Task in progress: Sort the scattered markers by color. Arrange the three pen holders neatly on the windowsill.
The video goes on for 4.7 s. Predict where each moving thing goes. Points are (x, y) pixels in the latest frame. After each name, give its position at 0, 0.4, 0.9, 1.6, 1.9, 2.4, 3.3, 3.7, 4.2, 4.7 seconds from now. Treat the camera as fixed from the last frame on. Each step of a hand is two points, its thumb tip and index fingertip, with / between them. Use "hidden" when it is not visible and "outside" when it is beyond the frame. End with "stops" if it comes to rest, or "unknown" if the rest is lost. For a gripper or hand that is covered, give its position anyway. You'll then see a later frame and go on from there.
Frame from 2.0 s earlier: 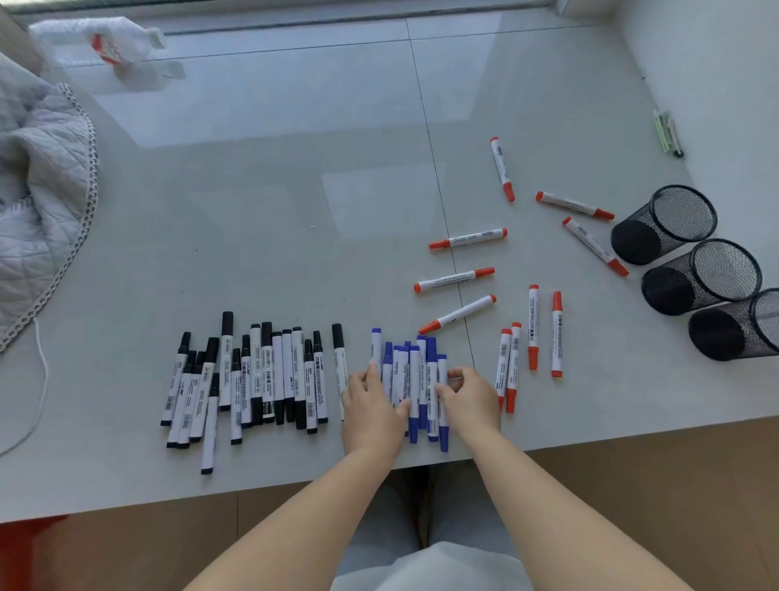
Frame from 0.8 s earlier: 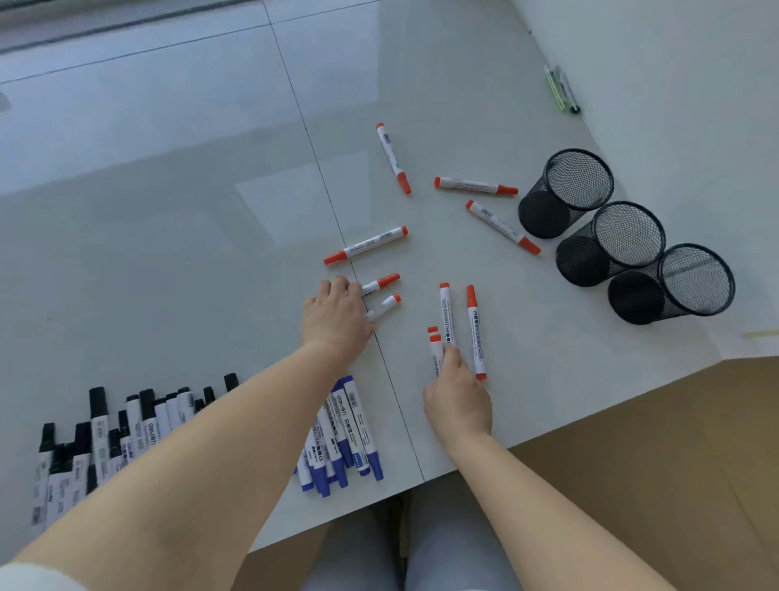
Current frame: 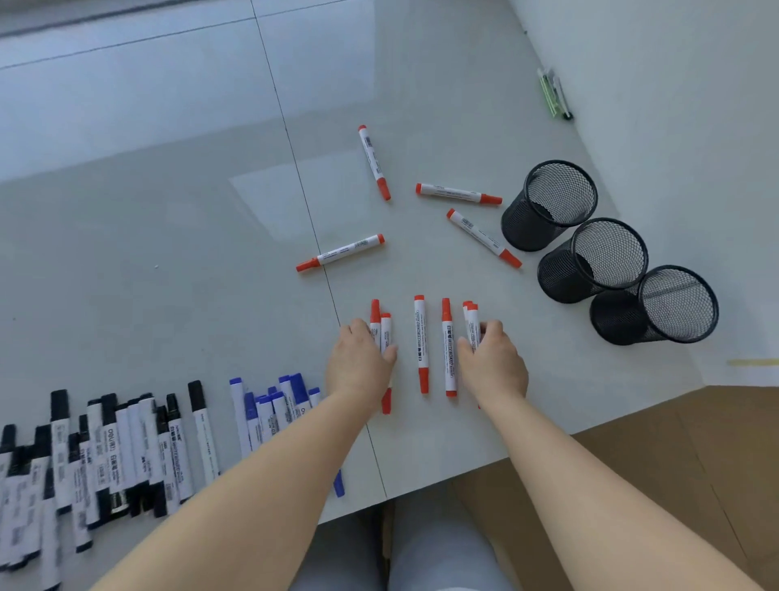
bunch of red markers: (382, 353) (401, 350) (398, 369) (398, 369) (398, 369) (398, 369) (398, 365) (403, 391) stops
bunch of red markers: (472, 335) (442, 346) (446, 364) (446, 364) (446, 364) (446, 364) (437, 364) (436, 392) stops
bunch of red markers: (341, 252) (341, 252) (341, 252) (365, 180) (371, 170) (356, 222) (376, 370) (376, 391) (381, 410) (381, 410)
bunch of red markers: (471, 217) (471, 217) (471, 217) (451, 203) (452, 196) (449, 239) (458, 352) (460, 371) (458, 383) (458, 383)
left hand: (391, 338)/(364, 330) (414, 349)/(381, 317) (364, 287)/(339, 269) (356, 187)/(357, 180) (368, 170)/(371, 155) (354, 229)/(346, 240) (399, 373)/(355, 334) (402, 403)/(359, 360) (462, 283)/(440, 229) (544, 231)/(584, 166)
right hand: (466, 334)/(480, 333) (427, 348)/(450, 313) (477, 284)/(479, 258) (458, 217)/(459, 211) (457, 203)/(461, 187) (448, 246)/(461, 212) (444, 366)/(466, 321) (444, 388)/(467, 342) (593, 283)/(605, 249) (580, 272)/(619, 212)

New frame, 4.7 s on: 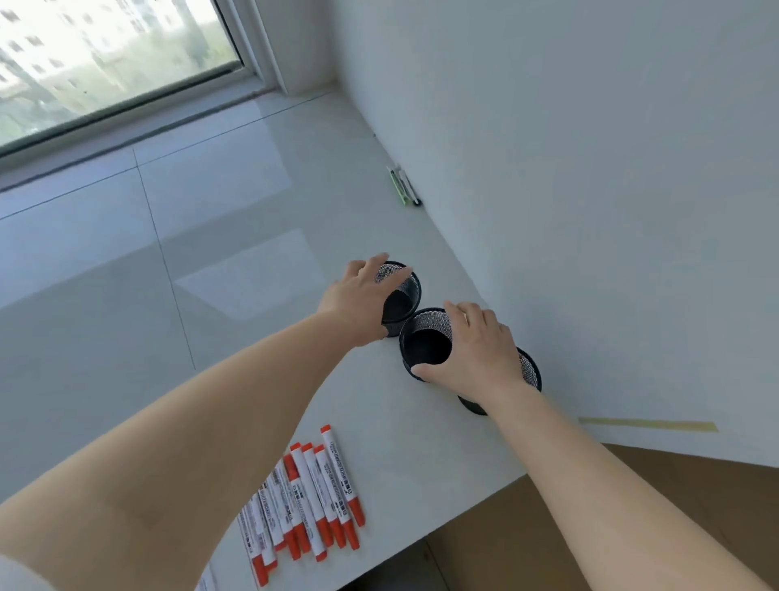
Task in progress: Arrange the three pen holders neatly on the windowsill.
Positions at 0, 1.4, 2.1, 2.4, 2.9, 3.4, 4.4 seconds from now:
black mesh pen holder: (394, 296) (68, 462) (51, 455) stops
black mesh pen holder: (430, 342) (180, 413) (166, 401) stops
black mesh pen holder: (509, 381) (509, 381) (509, 381) (509, 381) (490, 378) (335, 363) (290, 355)
left hand: (384, 325)/(406, 263) (68, 481)/(38, 418) (63, 455)/(11, 402) (191, 459)/(194, 419) (310, 448)/(280, 402) (273, 460)/(241, 421) (231, 466)/(226, 432)
right hand: (414, 362)/(446, 297) (154, 445)/(189, 363) (153, 449)/(178, 353) (329, 391)/(351, 338) (470, 403)/(499, 333) (323, 388)/(329, 318) (308, 404)/(319, 367)

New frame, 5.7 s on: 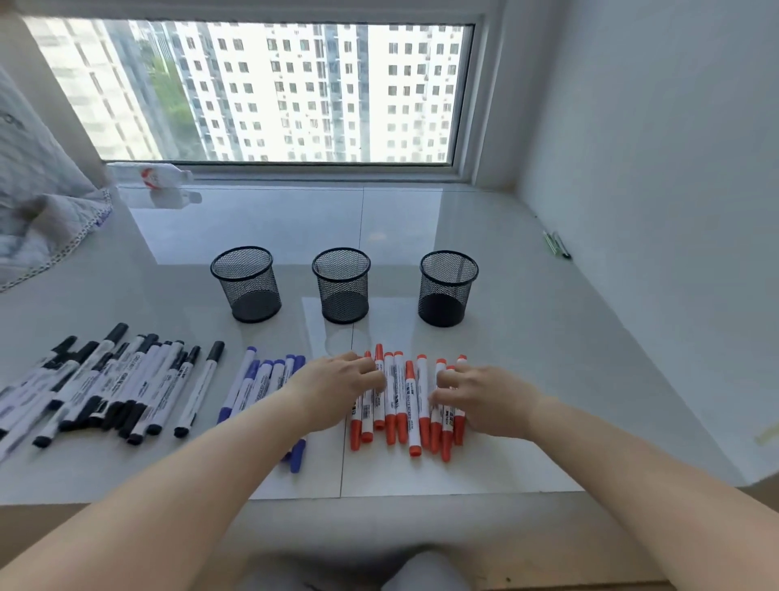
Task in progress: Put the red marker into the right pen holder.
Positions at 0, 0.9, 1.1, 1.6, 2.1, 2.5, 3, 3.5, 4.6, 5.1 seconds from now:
black mesh pen holder: (447, 288) (447, 288) (447, 288) (447, 288) (447, 288) (447, 288) (447, 288) (451, 299) (461, 298) (461, 298)
bunch of red markers: (393, 397) (393, 397) (393, 397) (393, 397) (393, 397) (393, 397) (393, 397) (393, 397) (406, 398) (394, 373)
bunch of red markers: (419, 406) (419, 406) (419, 406) (419, 406) (419, 406) (419, 406) (419, 406) (419, 406) (432, 405) (460, 374)
bunch of red markers: (362, 402) (384, 417) (393, 410) (394, 375) (402, 257) (412, 203) (424, 229) (431, 261) (452, 278) (452, 278)
bunch of red markers: (452, 406) (469, 418) (464, 417) (480, 380) (522, 252) (489, 230) (481, 255) (477, 268) (467, 284) (467, 284)
left hand: (348, 386)/(387, 378) (376, 401)/(391, 392) (379, 398)/(399, 388) (388, 380)/(393, 363) (408, 245)/(410, 250) (419, 185)/(418, 191) (424, 208)/(428, 216) (436, 250)/(439, 255) (411, 361)/(382, 348) (400, 370)/(385, 360)
right hand: (465, 397)/(428, 391) (482, 401)/(439, 395) (497, 435)/(462, 430) (478, 390)/(479, 374) (512, 233)/(510, 240) (484, 205)/(474, 219) (478, 231)/(472, 232) (465, 254)/(467, 254) (424, 376)/(435, 364) (467, 374)/(474, 374)

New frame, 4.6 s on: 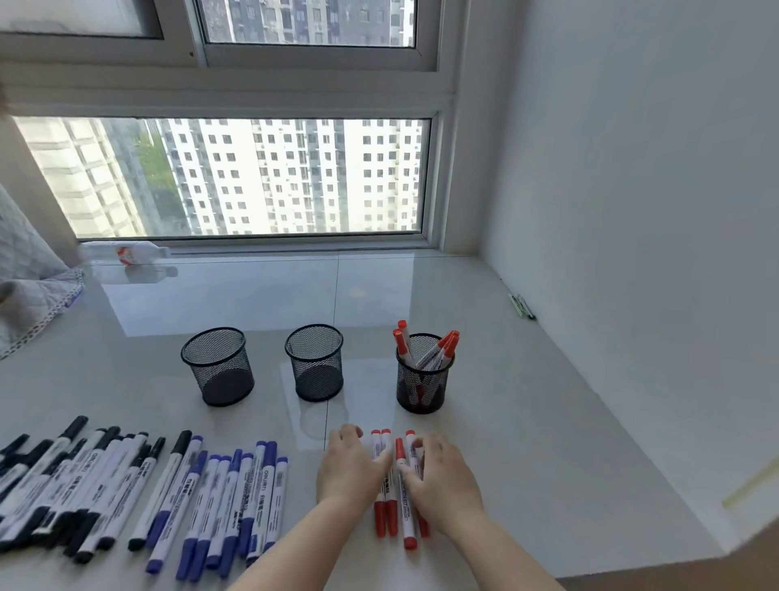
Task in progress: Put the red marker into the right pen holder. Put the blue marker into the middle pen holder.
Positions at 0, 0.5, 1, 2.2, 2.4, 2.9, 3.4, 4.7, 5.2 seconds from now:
bunch of red markers: (383, 481) (372, 453) (359, 426) (400, 337) (402, 344) (413, 368) (412, 362) (429, 377) (429, 377)
bunch of red markers: (410, 487) (439, 449) (504, 344) (453, 365) (445, 371) (448, 372) (447, 370) (453, 373) (453, 373)
left hand: (387, 439)/(357, 426) (376, 449)/(361, 438) (379, 394)/(368, 400) (401, 295)/(409, 311) (405, 301)/(415, 313) (422, 339)/(425, 336) (425, 359)/(416, 320) (227, 451)/(237, 439) (211, 464)/(202, 442)
right hand: (401, 456)/(411, 441) (444, 450)/(452, 448) (473, 307)/(488, 328) (448, 327)/(456, 320) (444, 337)/(435, 333) (450, 338)/(438, 331) (451, 345)/(442, 332) (306, 464)/(301, 454) (264, 476)/(293, 455)

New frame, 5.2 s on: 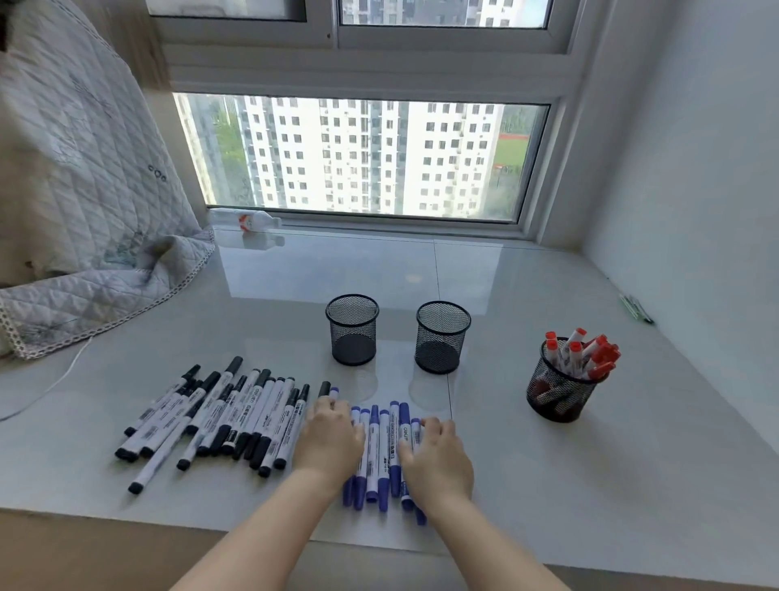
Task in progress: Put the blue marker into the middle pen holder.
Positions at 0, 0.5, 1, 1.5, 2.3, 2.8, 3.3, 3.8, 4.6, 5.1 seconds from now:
black mesh pen holder: (441, 336) (441, 336) (441, 336) (441, 336) (441, 336) (452, 364) (467, 389) stops
bunch of blue markers: (338, 439) (349, 438) (364, 415) (365, 389) (389, 325) (402, 316) (444, 320) (443, 350) (462, 361) (462, 361)
bunch of blue markers: (411, 463) (416, 455) (432, 429) (463, 415) (467, 289) (485, 320) (490, 365) stops
left hand: (358, 413)/(346, 394) (374, 420)/(356, 396) (374, 421)/(352, 409) (375, 381)/(374, 394) (402, 314)/(400, 323) (418, 303)/(419, 305) (461, 301)/(467, 308) (462, 338)/(462, 336) (439, 322)/(439, 318) (398, 424)/(381, 398)
right hand: (404, 432)/(423, 418) (410, 432)/(428, 419) (437, 437)/(445, 434) (448, 401)/(454, 403) (456, 271)/(456, 281) (472, 307)/(473, 316) (492, 335)/(497, 323) (497, 339)/(493, 338) (489, 324)/(488, 324) (423, 419)/(421, 406)

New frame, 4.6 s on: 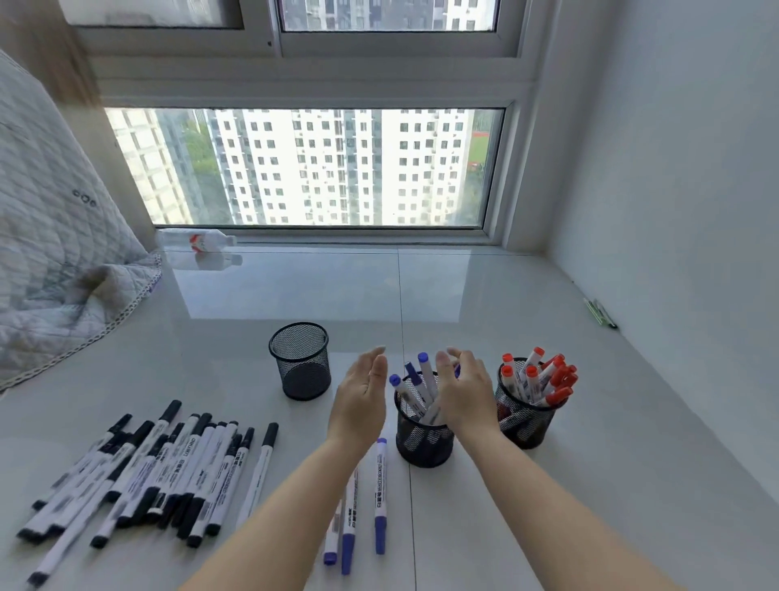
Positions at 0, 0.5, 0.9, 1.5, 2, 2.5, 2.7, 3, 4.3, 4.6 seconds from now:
pair of blue markers: (333, 512) (333, 512) (325, 501) (321, 474) (324, 488) (327, 489) (328, 490) (324, 488) (409, 389) (416, 383)
pair of blue markers: (365, 506) (365, 506) (371, 498) (381, 469) (473, 370) (447, 390) (446, 394) (445, 403) (453, 387) (453, 387)
left hand: (382, 357)/(388, 347) (348, 469)/(330, 439) (339, 474)/(312, 454) (323, 480)/(311, 476) (339, 468)/(337, 474) (345, 464)/(344, 475) (345, 462)/(343, 473) (340, 459)/(340, 475) (419, 379)/(421, 384) (425, 360)/(426, 367)
right hand: (440, 352)/(442, 349) (371, 465)/(370, 449) (349, 467)/(380, 443) (388, 489)/(393, 476) (449, 332)/(452, 372) (427, 370)/(427, 375) (430, 390)/(444, 364) (448, 381)/(447, 361) (447, 389)/(456, 373) (449, 381)/(456, 368)

